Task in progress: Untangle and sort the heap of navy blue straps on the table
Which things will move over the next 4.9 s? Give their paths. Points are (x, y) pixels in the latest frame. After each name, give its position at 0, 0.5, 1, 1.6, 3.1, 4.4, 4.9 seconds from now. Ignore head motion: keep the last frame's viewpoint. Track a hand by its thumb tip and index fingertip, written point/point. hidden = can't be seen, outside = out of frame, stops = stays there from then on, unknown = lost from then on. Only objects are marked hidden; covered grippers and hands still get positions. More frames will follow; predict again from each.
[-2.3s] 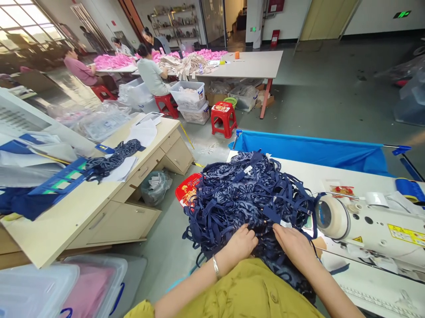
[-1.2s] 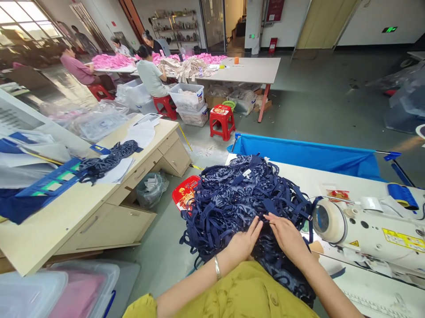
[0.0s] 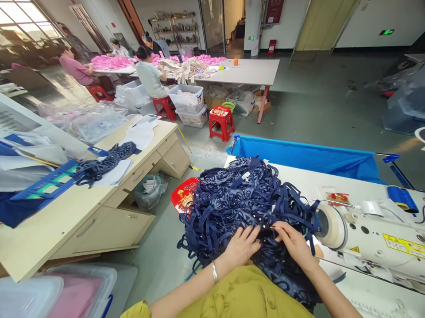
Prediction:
left hand: (256, 259)/(258, 244) (256, 255)/(260, 241) (257, 261)/(261, 240) (258, 260)/(260, 241) (252, 255)/(258, 225) (259, 261)/(257, 242) (259, 259)/(258, 241)
right hand: (275, 229)/(270, 228) (276, 234)/(274, 233) (285, 235)/(271, 231) (274, 235)/(268, 235) (268, 219)/(265, 219) (259, 223)/(257, 227) (261, 219)/(259, 224)

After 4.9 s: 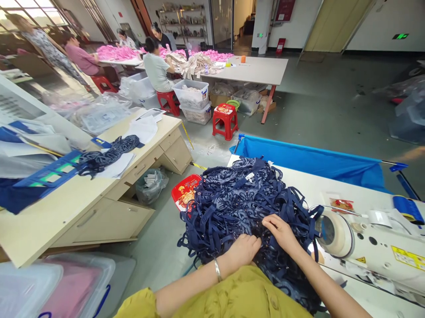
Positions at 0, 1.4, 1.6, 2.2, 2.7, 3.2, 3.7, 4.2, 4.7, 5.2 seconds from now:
left hand: (260, 262)/(259, 243) (258, 263)/(254, 249) (258, 267)/(254, 249) (251, 263)/(252, 222) (258, 273)/(259, 236) (258, 273)/(260, 237) (257, 273)/(258, 237) (258, 278)/(255, 244) (263, 257)/(244, 235) (256, 265)/(247, 249)
right hand: (264, 222)/(262, 227) (265, 230)/(266, 235) (258, 227)/(257, 231) (266, 223)/(265, 226) (262, 219)/(261, 223) (257, 226)/(259, 233) (254, 209)/(253, 213) (251, 224)/(251, 229) (256, 219)/(256, 224) (251, 226)/(253, 232)

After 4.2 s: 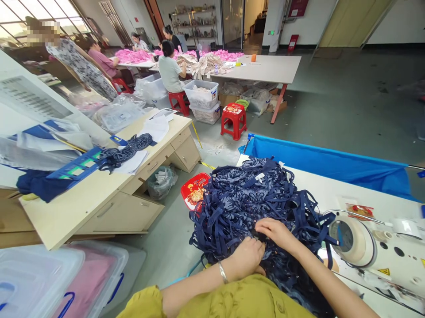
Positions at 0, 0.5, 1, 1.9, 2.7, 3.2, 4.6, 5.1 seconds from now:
left hand: (267, 278)/(264, 244) (272, 258)/(253, 234) (265, 265)/(256, 249) (252, 235)/(251, 235) (255, 241)/(252, 239) (249, 231)/(249, 223) (247, 228)/(248, 229) (249, 229)/(247, 232)
right hand: (261, 224)/(261, 229) (266, 220)/(266, 225) (261, 226)/(262, 232) (260, 222)/(262, 227) (260, 220)/(261, 224) (257, 204)/(255, 208) (258, 210)/(257, 213) (254, 219)/(255, 223)

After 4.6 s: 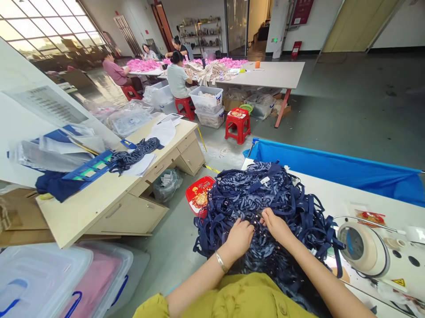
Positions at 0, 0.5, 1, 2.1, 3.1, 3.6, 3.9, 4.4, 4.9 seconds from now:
left hand: (253, 232)/(254, 233) (255, 234)/(253, 236) (256, 235)/(255, 234) (257, 235)/(256, 234) (264, 234)/(258, 228) unknown
right hand: (264, 214)/(262, 218) (260, 223)/(261, 228) (267, 212)/(267, 215) (291, 192)/(288, 191) (266, 215)/(265, 220) unknown

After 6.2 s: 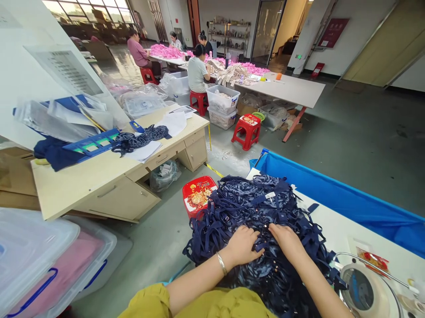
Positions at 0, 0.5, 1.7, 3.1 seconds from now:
left hand: (265, 253)/(260, 236) (265, 254)/(261, 237) (267, 256)/(262, 238) (268, 257)/(259, 245)
right hand: (272, 229)/(271, 234) (267, 221)/(264, 224) (271, 215)/(269, 218) (263, 215)/(261, 219)

